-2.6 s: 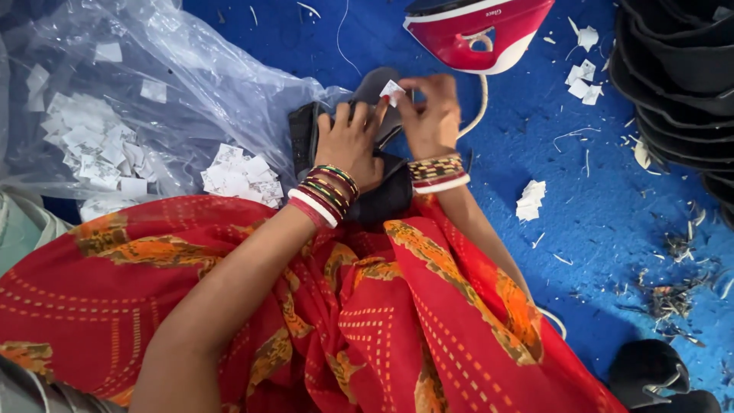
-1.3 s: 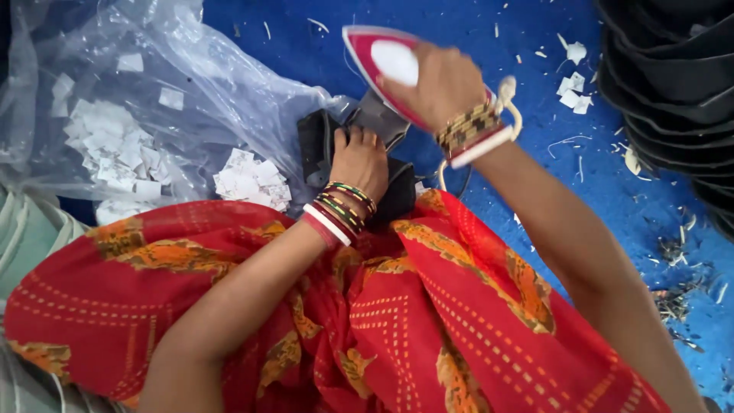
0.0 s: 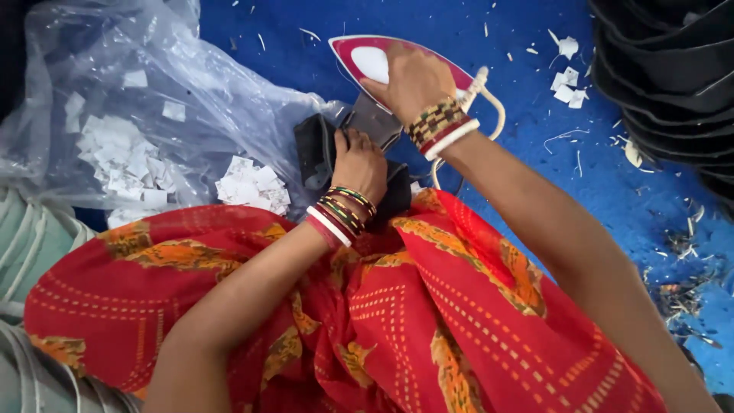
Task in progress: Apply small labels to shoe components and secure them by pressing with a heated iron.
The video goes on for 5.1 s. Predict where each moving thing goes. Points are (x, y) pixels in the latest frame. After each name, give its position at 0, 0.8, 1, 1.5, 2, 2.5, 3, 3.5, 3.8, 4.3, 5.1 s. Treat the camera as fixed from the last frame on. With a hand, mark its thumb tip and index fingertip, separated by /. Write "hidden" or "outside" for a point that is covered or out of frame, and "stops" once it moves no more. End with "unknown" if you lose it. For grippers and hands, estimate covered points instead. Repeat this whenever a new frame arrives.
pink and white electric iron: (401, 75) (494, 51) stops
black shoe upper with grey tongue: (353, 155) (397, 164) (418, 166) outside outside outside outside outside outside hidden hidden
black shoe upper with grey tongue: hidden hidden hidden hidden outside outside outside (331, 87) (422, 162) (374, 167) (364, 160)
left hand: (376, 162)/(365, 141) (365, 159)/(369, 154) (393, 172)/(403, 159) outside outside outside (396, 111)/(414, 90) (264, 50)/(269, 90) (448, 176)/(407, 90) (389, 212)/(382, 193) (372, 182)/(381, 152)
right hand: (363, 79)/(391, 51) (535, 104)/(509, 91) (483, 188)/(470, 136) unknown

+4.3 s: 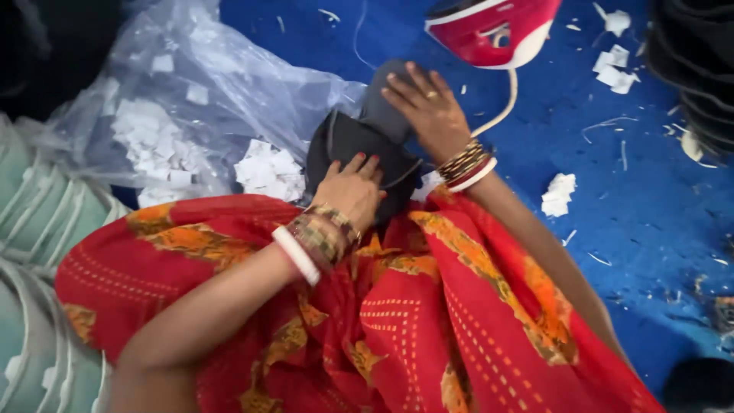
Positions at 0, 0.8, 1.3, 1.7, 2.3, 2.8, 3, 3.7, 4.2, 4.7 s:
pink and white electric iron: (493, 28) (493, 28) (493, 28) (493, 28) (493, 28) (493, 28) (493, 28) (403, 75) (397, 78) (380, 78)
black shoe upper with grey tongue: (365, 149) (358, 144) (355, 151) (356, 156) (355, 160) (356, 159) (352, 162) (340, 174) (343, 166) (340, 166)
small white label: hidden (442, 182) (404, 108) (396, 92) (390, 92) (392, 89) (385, 97) (385, 97) hidden hidden
left hand: (381, 194)/(375, 175) (368, 165)/(375, 135) (375, 175)/(375, 122) (373, 173)/(377, 111) (382, 175)/(383, 100) (379, 168)/(381, 96) (389, 166)/(380, 98) (382, 170)/(374, 108) (386, 160)/(372, 132) (382, 157)/(373, 139)
right hand: (415, 113)/(386, 87) (425, 181)/(430, 177) (418, 102)/(411, 98) (405, 93)/(404, 85) (393, 81)/(384, 70) (417, 98)/(416, 84) (463, 99)/(502, 77) (376, 92)/(413, 65) (367, 96)/(399, 64) (356, 96)/(384, 64)

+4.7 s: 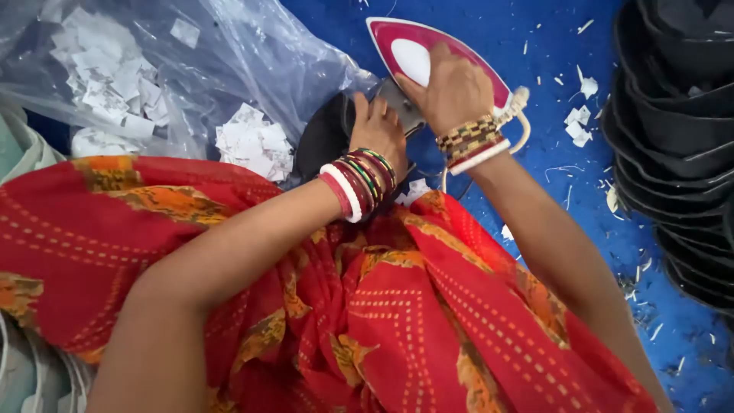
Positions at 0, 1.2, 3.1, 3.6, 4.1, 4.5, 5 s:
pink and white electric iron: (436, 69) (450, 85) (559, 41) stops
black shoe upper with grey tongue: hidden hidden outside (407, 18) (357, 175) (369, 124) (371, 124)
left hand: (395, 148)/(389, 126) (402, 156)/(390, 121) outside outside (391, 174)/(378, 57) (392, 146)/(402, 118) (405, 170)/(403, 117)
right hand: (397, 77)/(436, 55) (419, 84)/(452, 58) unknown

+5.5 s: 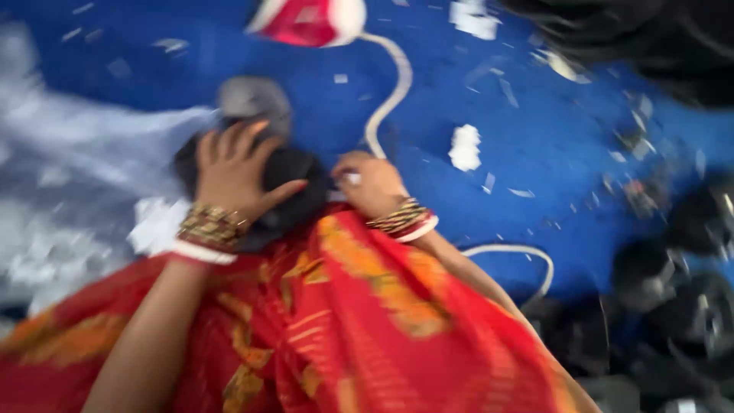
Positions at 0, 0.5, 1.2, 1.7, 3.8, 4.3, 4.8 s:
black shoe upper with grey tongue: (250, 166) (269, 167) (264, 141) (243, 160) (260, 169) stops
small white label: (352, 178) hidden hidden hidden (173, 156) (259, 96) (254, 102)
black scissors: hidden (464, 274) (424, 264) (488, 265) (59, 244) stops
left hand: (301, 187)/(276, 142) (296, 196)/(275, 164) (302, 168)/(280, 134) (293, 171)/(267, 131) (275, 151)/(262, 134) (294, 167)/(279, 132) (296, 166)/(280, 129)
right hand: (340, 179)/(336, 174) (421, 185)/(421, 176) (423, 272)/(431, 260) (482, 288)/(496, 271) (174, 156)/(155, 138) (263, 90)/(258, 83) (253, 91)/(241, 94)

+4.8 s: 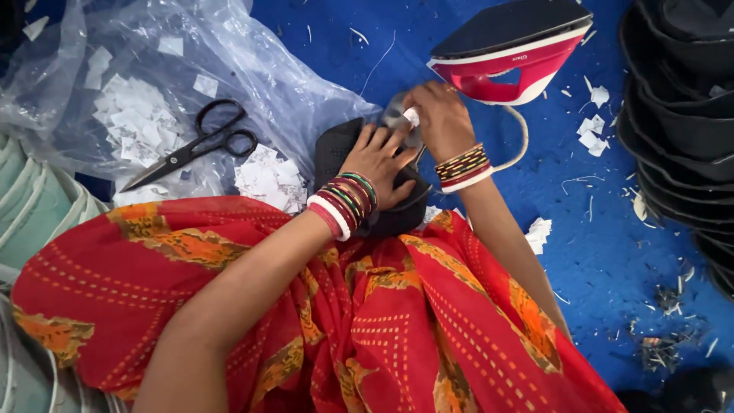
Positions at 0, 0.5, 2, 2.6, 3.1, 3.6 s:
pink and white electric iron: (512, 54) (512, 54) (434, 110) (436, 103) (433, 88) (435, 86)
right hand: (417, 109)/(407, 107) (432, 119)/(428, 111) (393, 113)/(433, 90) (400, 109)/(436, 88) (397, 90)/(434, 68) (398, 86)/(432, 63)

